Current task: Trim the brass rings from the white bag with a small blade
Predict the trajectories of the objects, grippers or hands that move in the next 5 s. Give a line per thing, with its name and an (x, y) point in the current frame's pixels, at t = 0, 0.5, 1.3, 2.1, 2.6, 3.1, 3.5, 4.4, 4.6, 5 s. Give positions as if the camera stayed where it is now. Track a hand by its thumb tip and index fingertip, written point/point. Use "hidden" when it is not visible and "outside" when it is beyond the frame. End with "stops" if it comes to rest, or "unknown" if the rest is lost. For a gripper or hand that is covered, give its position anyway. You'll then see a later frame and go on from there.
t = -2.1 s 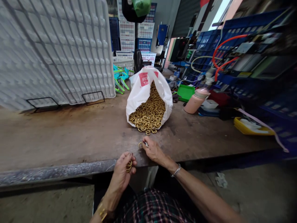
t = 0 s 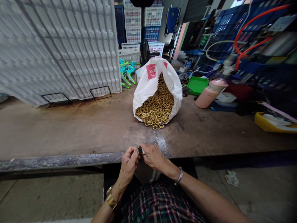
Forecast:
small blade with white handle: (142, 152) (141, 153) (141, 153) (152, 129) (149, 123) (149, 130) (148, 141) (151, 138) stops
right hand: (144, 153)/(140, 151) (144, 155)/(140, 152) (144, 155)/(140, 153) (153, 131)/(151, 126) (150, 128)/(151, 126) (147, 133)/(145, 134) (144, 141)/(145, 146) stops

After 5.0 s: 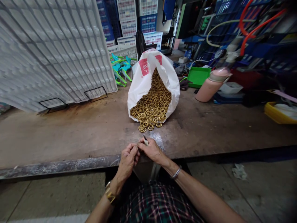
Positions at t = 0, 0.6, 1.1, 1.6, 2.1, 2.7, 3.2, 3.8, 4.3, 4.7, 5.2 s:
small blade with white handle: (146, 141) (146, 143) (144, 145) (144, 146) (144, 147) (138, 155) (142, 143) (141, 148) (143, 148) (137, 156) (137, 156)
handful of brass rings: hidden hidden (130, 166) (128, 168) (128, 169) (129, 170) (130, 172) (129, 171) stops
brass ring: (138, 145) (137, 148) (135, 150) (134, 152) (134, 152) (134, 151) (134, 155) (133, 156) (133, 154) (132, 155) (131, 155)
left hand: (138, 145)/(138, 150) (136, 148)/(137, 153) (134, 152)/(134, 156) (132, 154)/(132, 157) (131, 153)/(131, 156) (132, 152)/(133, 156) (132, 156)/(131, 160) (132, 155)/(132, 159) (130, 156)/(130, 159) (129, 155)/(130, 158) (129, 157)/(129, 162)
right hand: (138, 143)/(139, 147) (138, 146)/(138, 149) (137, 147)/(136, 151) (137, 148)/(135, 151) (139, 149)/(135, 150) (141, 155)/(137, 153) (144, 147)/(141, 146) (133, 150)/(136, 156) (137, 148)/(137, 155) (140, 159)/(135, 157) (141, 155)/(138, 153)

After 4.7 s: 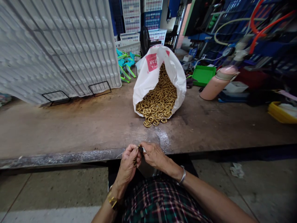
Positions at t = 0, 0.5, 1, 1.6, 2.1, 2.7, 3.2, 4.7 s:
small blade with white handle: (142, 150) (142, 150) (142, 150) (144, 142) (147, 125) (153, 126) hidden (147, 137)
handful of brass rings: (135, 162) (135, 164) (134, 164) (133, 172) (129, 161) (127, 160) (131, 155) (137, 159)
brass ring: (139, 147) (138, 148) (138, 148) (140, 155) hidden hidden hidden hidden
brass ring: hidden hidden hidden hidden hidden (149, 125) hidden (140, 143)
left hand: (137, 148)/(137, 151) (137, 150)/(137, 154) (136, 149)/(136, 153) (137, 154)/(136, 159) (130, 149)/(131, 154) (128, 151)/(127, 152) (133, 143)/(133, 147) (140, 145)/(142, 148)
right hand: (146, 153)/(141, 151) (147, 149)/(143, 147) (146, 151)/(141, 150) (149, 144)/(146, 143) (148, 126)/(147, 124) (150, 126)/(148, 126) unknown

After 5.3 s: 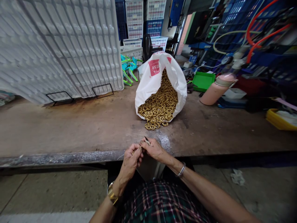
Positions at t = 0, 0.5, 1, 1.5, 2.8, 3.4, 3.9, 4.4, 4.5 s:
small blade with white handle: (148, 141) (148, 140) (148, 138) (148, 127) (155, 135) (153, 139) (152, 139) (148, 146) (147, 146)
handful of brass rings: (138, 161) (137, 161) (134, 161) (132, 157) hidden (142, 157) (140, 158) stops
left hand: (141, 147)/(141, 152) (140, 147)/(140, 152) (137, 147)/(137, 151) (135, 146)/(136, 144) (147, 142)/(148, 142) (146, 143)/(146, 147) (144, 145)/(144, 148) stops
right hand: (140, 142)/(143, 148) (140, 142)/(142, 148) (144, 138)/(144, 144) (149, 128)/(146, 125) (148, 137)/(147, 140) (147, 141)/(148, 146) (145, 140)/(147, 146) (148, 147)/(146, 149) (149, 149)/(145, 149)

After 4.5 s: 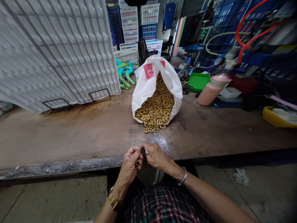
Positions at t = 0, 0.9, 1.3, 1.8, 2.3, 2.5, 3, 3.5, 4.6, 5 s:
small blade with white handle: (145, 151) (148, 147) (147, 147) (147, 145) (150, 132) (149, 132) (151, 135) (146, 143) stops
handful of brass rings: (137, 164) (138, 166) (137, 167) (137, 166) (134, 162) (132, 162) (133, 158) (135, 161) (136, 165) (136, 164)
brass ring: hidden hidden hidden (146, 131) (146, 130) (146, 130) (142, 139) (136, 147) (138, 150) (139, 150)
left hand: (140, 150)/(139, 153) (140, 151)/(140, 156) (139, 152)/(141, 157) (140, 152)/(141, 157) (135, 149)/(137, 152) (134, 150)/(135, 150) (133, 147)/(133, 149) (136, 147)/(137, 150) (139, 150)/(139, 154) (139, 150)/(140, 154)
right hand: (147, 154)/(143, 154) (141, 144)/(140, 150) (140, 146)/(144, 154) (140, 145)/(142, 154) (150, 133)/(149, 132) (151, 133)/(150, 131) (145, 137)/(146, 139) (139, 144)/(140, 146) (140, 144)/(142, 151) (141, 143)/(142, 150)

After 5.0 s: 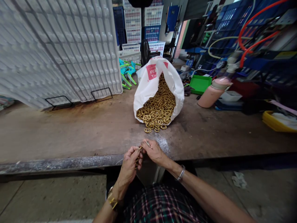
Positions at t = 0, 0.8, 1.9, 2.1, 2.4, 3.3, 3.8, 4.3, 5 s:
small blade with white handle: (148, 144) (143, 152) (149, 131) (152, 133) (149, 143) (148, 143) (147, 143) (148, 143) (142, 150)
brass ring: (148, 130) (148, 130) (148, 128) (147, 131) (140, 144) (140, 148) stops
left hand: (140, 149)/(141, 153) (140, 150)/(140, 156) (137, 151)/(135, 151) (136, 146)/(135, 149) (137, 145)/(138, 144) (140, 148)/(142, 153) (139, 148)/(140, 152) stops
right hand: (142, 142)/(143, 150) (146, 153)/(142, 151) (151, 132)/(148, 130) (149, 132)/(146, 133) (142, 141)/(143, 147) (141, 145)/(142, 148) (140, 144)/(140, 148) (143, 143)/(141, 146) (145, 152)/(141, 150)

